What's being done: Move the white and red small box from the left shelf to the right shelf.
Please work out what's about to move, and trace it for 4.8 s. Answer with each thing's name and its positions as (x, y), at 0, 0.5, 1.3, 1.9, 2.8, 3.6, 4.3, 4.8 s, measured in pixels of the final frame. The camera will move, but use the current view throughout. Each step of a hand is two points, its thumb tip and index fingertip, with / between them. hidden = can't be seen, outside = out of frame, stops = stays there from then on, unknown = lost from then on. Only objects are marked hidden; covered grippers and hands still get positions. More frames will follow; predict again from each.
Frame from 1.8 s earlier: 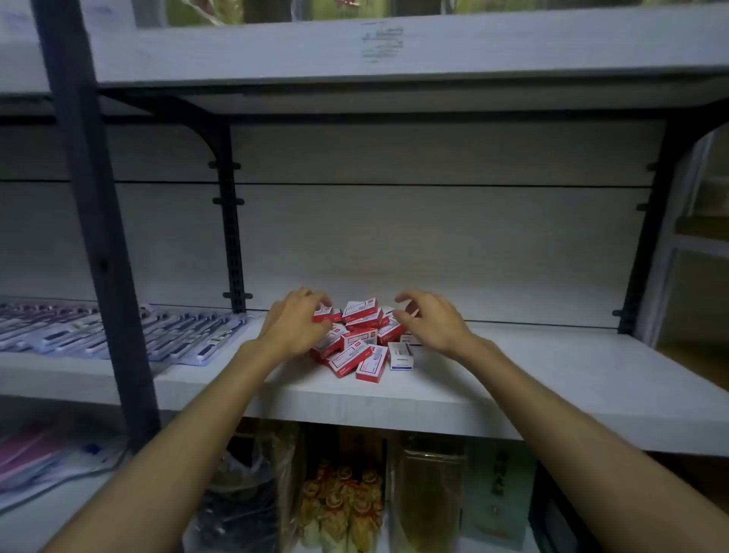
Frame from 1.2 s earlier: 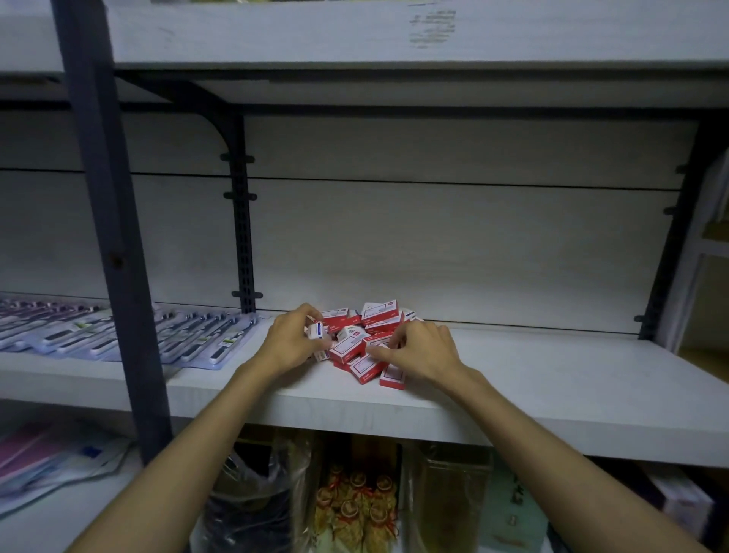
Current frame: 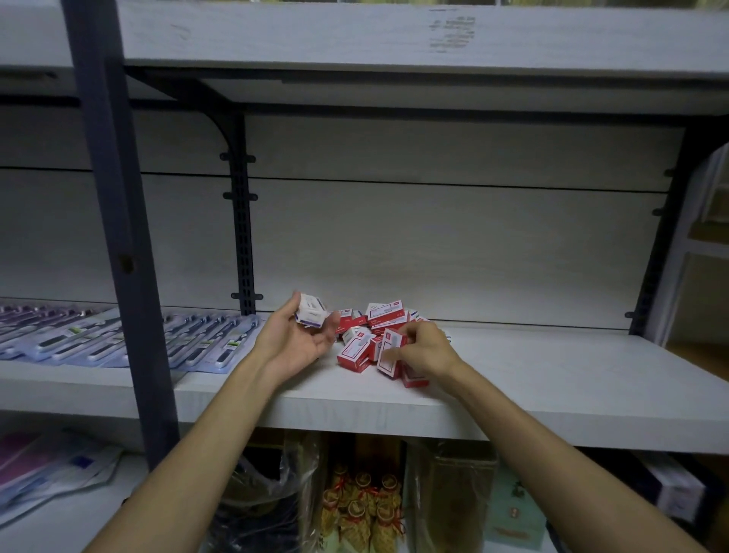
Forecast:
white and blue small box: (312, 310) (333, 304) (667, 370) outside outside outside outside outside
red and white small box: (390, 352) (422, 326) (716, 381) outside outside outside stops
left hand: (306, 293)/(329, 305) (352, 312)/(349, 310) (649, 391)/(629, 348) outside outside outside outside outside
right hand: (384, 355)/(388, 343) (423, 325)/(427, 316) (723, 406)/(721, 368) outside outside outside outside outside

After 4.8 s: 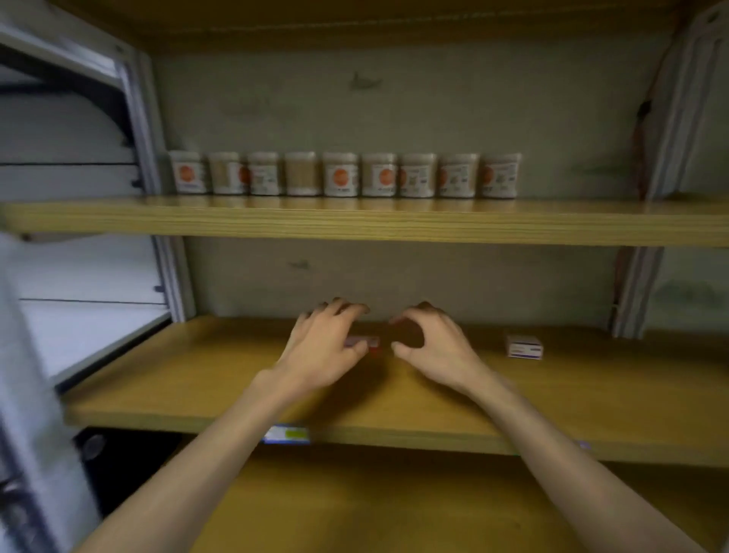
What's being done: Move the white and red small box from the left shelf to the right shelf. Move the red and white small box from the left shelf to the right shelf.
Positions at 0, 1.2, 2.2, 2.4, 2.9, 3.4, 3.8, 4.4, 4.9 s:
red and white small box: outside outside outside outside outside outside outside outside (118, 409)
white and blue small box: outside outside outside outside outside outside outside outside (135, 442)
left hand: (368, 339)/(366, 306) outside outside outside outside outside outside outside (102, 426)/(119, 389)
right hand: (392, 344)/(389, 322) outside outside outside outside outside outside outside (108, 469)/(144, 424)

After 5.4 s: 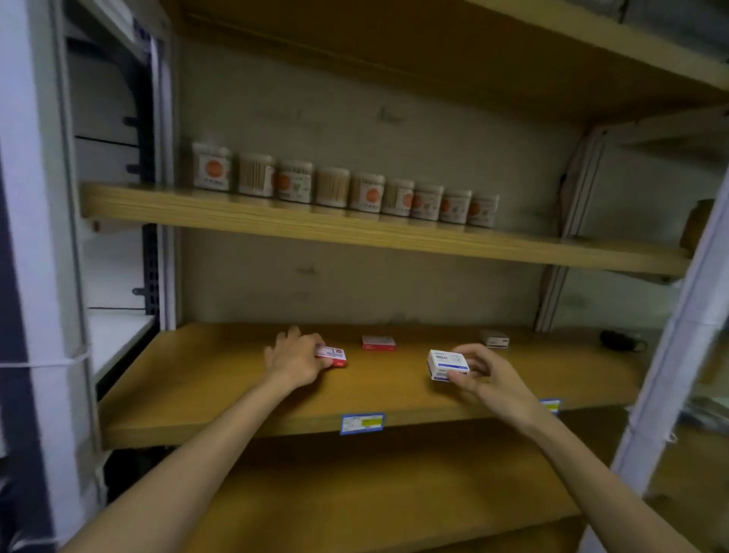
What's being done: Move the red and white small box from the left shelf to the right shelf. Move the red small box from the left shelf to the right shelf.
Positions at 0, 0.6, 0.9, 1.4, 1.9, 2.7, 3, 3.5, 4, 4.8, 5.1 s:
red and white small box: (330, 356) (341, 342) (357, 340) (344, 342) stops
white and blue small box: (448, 365) (481, 338) (468, 333) (475, 337) stops
left hand: (334, 357)/(326, 343) (351, 342)/(337, 329) (367, 331)/(359, 311) (433, 328)/(430, 311) (392, 349)/(387, 330) outside outside outside outside outside outside
right hand: (447, 376)/(449, 356) (480, 343)/(480, 328) (471, 334)/(470, 322) (478, 338)/(474, 326) (418, 348)/(406, 339) outside outside outside outside outside outside

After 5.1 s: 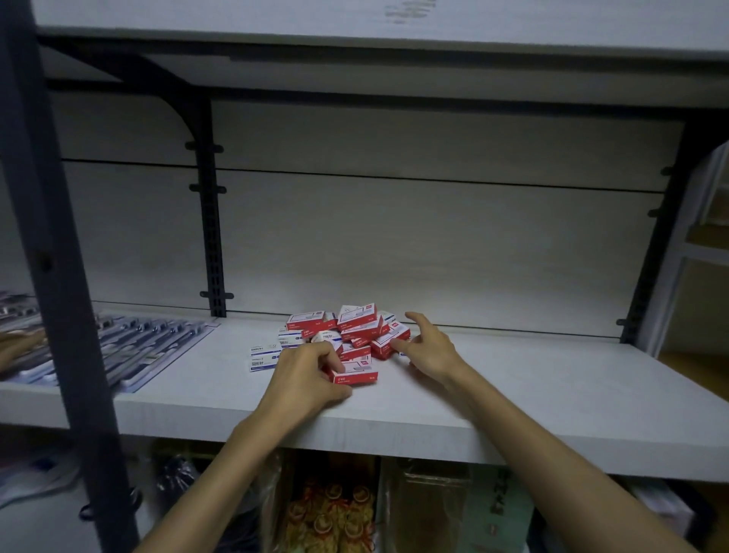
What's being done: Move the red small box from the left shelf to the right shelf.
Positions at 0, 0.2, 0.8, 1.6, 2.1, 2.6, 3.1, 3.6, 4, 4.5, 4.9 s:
red and white small box: (354, 372) (349, 369) (352, 361) (468, 366) outside outside outside outside outside stops
red and white small box: (391, 339) (390, 338) (393, 344) (540, 376) outside outside outside outside outside outside outside
left hand: (351, 392)/(342, 374) (353, 390)/(342, 364) (347, 381)/(343, 349) (461, 379)/(458, 345) outside outside outside outside outside outside outside
right hand: (390, 338)/(405, 314) (389, 345)/(396, 322) (393, 353)/(411, 337) (550, 392)/(554, 363) outside outside outside outside outside outside outside

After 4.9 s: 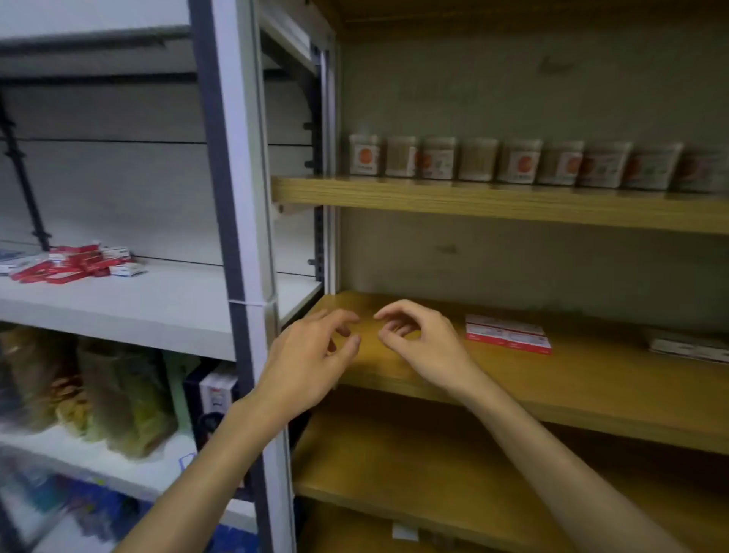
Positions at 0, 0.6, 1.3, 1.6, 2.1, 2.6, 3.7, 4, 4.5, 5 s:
red and white small box: (29, 268) (29, 268) (29, 268) (31, 267) (34, 266) (10, 254) (83, 301) (151, 349) (327, 366) (442, 351)
red and white small box: (79, 247) (79, 247) (79, 247) (79, 247) (79, 247) (77, 247) (117, 307) (184, 362) (373, 385) (510, 359)
left hand: (361, 333)/(364, 315) (89, 321)/(102, 295) (44, 280)/(56, 268) (39, 267)/(46, 257) (37, 271)/(37, 269) (8, 266)/(13, 249) (61, 317)/(79, 289) (125, 371)/(144, 336) (313, 385)/(324, 349) (444, 359)/(438, 338)
right hand: (378, 332)/(373, 319) (124, 322)/(113, 314) (86, 268)/(81, 262) (101, 254)/(96, 251) (80, 248)/(88, 245) (66, 249)/(81, 244) (101, 322)/(122, 297) (155, 385)/(199, 347) (356, 407)/(383, 371) (509, 363)/(518, 347)

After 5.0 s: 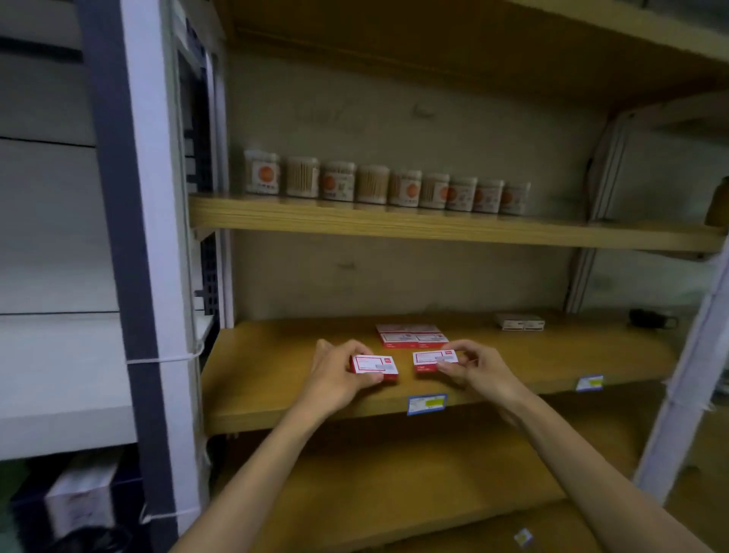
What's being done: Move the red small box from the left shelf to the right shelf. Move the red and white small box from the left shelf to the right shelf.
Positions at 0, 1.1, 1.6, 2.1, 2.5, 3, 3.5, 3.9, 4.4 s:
red and white small box: (375, 366) (405, 351) (406, 351) (406, 351) hidden hidden hidden hidden hidden
left hand: (383, 373)/(373, 354) (415, 349)/(394, 334) (353, 384)/(346, 369) (56, 479)/(69, 448) outside outside outside outside outside
right hand: (438, 363)/(439, 348) (447, 355)/(446, 333) (376, 375)/(370, 363) (97, 451)/(81, 440) outside outside outside outside outside

